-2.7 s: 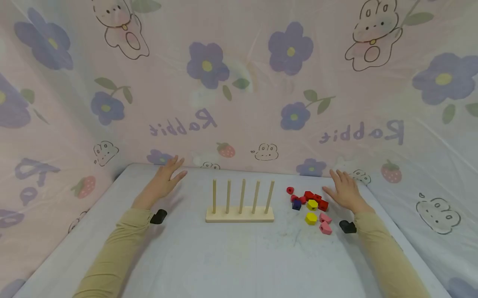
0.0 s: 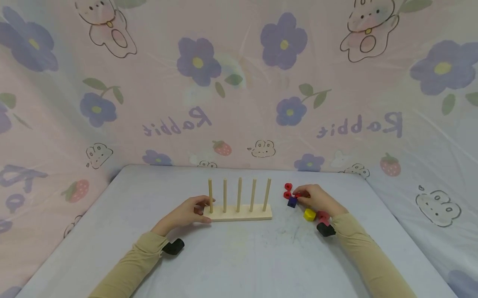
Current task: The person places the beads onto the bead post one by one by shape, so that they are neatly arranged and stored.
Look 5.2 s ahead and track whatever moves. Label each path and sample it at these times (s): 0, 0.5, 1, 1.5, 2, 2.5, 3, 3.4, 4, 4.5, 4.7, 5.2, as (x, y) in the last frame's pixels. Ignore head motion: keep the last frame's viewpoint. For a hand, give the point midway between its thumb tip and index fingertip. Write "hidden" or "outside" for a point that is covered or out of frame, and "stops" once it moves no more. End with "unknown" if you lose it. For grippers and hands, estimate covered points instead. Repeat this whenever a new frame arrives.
wooden five-peg stand: (238, 211) (238, 211) (241, 211) (243, 210) (243, 210) (243, 209) (234, 211) (232, 211) (250, 212) (250, 212) (251, 211) (263, 213)
round red bead: (298, 195) (299, 194) (295, 166) (264, 158) (228, 169) (214, 175) (215, 181) (213, 183) (212, 205) (212, 210) stops
right hand: (298, 198) (300, 196) (296, 167) (268, 159) (232, 169) (218, 172) (217, 176) (218, 178) (218, 200) (219, 203) (222, 203) (233, 203)

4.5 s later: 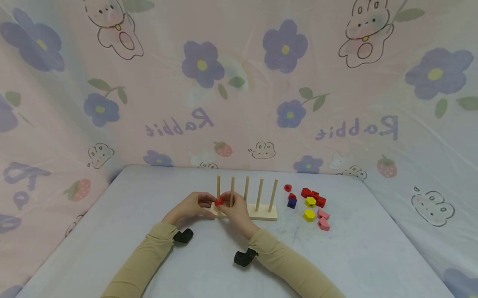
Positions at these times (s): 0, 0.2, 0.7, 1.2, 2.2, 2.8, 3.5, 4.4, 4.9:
wooden five-peg stand: (251, 212) (252, 211) (264, 212) (244, 210) (244, 210) (245, 202) stops
round red bead: (292, 196) (292, 196) (292, 196) (292, 196) (292, 196) (292, 196) (290, 196) (288, 177) (286, 165)
left hand: (216, 210) (216, 210) (216, 210) (216, 210) (218, 210) (221, 202) stops
right hand: (220, 203) (223, 203) (234, 202) (254, 199) (298, 182) (296, 190) (293, 193) (293, 189) (288, 163)

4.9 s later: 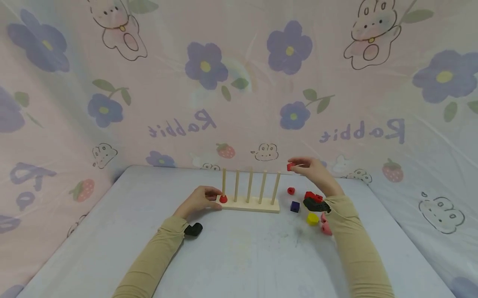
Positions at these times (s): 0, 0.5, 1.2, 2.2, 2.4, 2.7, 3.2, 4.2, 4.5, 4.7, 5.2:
wooden five-peg stand: (248, 203) (248, 203) (248, 203) (260, 205) (257, 204) (254, 204) (255, 204) (247, 203) stops
round red bead: (291, 166) (266, 151) (232, 159) (225, 175) (224, 182) (224, 190) (223, 195) stops
right hand: (292, 165) (269, 151) (233, 160) (226, 173) (226, 180) (226, 189) (228, 193) (277, 196) (295, 182) (299, 178) (295, 181)

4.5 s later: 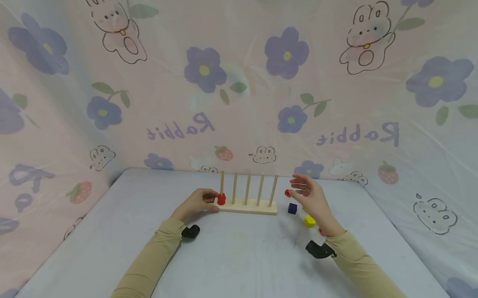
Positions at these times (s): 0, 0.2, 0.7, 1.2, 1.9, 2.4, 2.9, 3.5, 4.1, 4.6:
round red bead: (288, 193) (288, 193) (288, 193) (286, 191) (284, 194) (283, 194) (280, 193) (283, 193) (287, 190) (291, 177)
right hand: (293, 184) (296, 180) (293, 183) (290, 187) (287, 193) (286, 196) (282, 196) (284, 197) (288, 194) (290, 180)

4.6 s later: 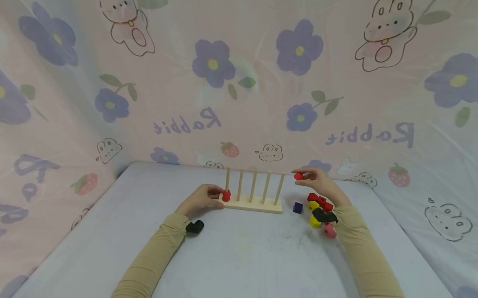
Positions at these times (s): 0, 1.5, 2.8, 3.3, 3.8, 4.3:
wooden five-peg stand: (250, 203) (250, 203) (244, 204) (241, 203) (261, 204) (257, 203)
round red bead: (299, 176) (236, 164) (229, 169) (228, 170) (228, 177) (226, 190)
right hand: (297, 179) (237, 164) (228, 169) (229, 171) (229, 178) (228, 191)

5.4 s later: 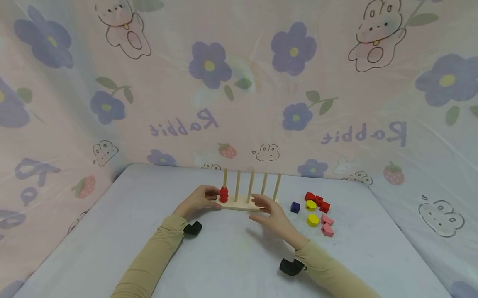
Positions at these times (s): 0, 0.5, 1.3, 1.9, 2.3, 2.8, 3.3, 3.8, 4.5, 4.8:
yellow hexagonal bead: (313, 220) (313, 220) (313, 220) (314, 220) (313, 220) (301, 184) (266, 164) (247, 161) (241, 163) (239, 165)
right hand: (252, 206) (292, 206) (315, 219) (314, 223) (313, 222) (301, 186) (267, 165) (249, 161) (242, 163) (241, 164)

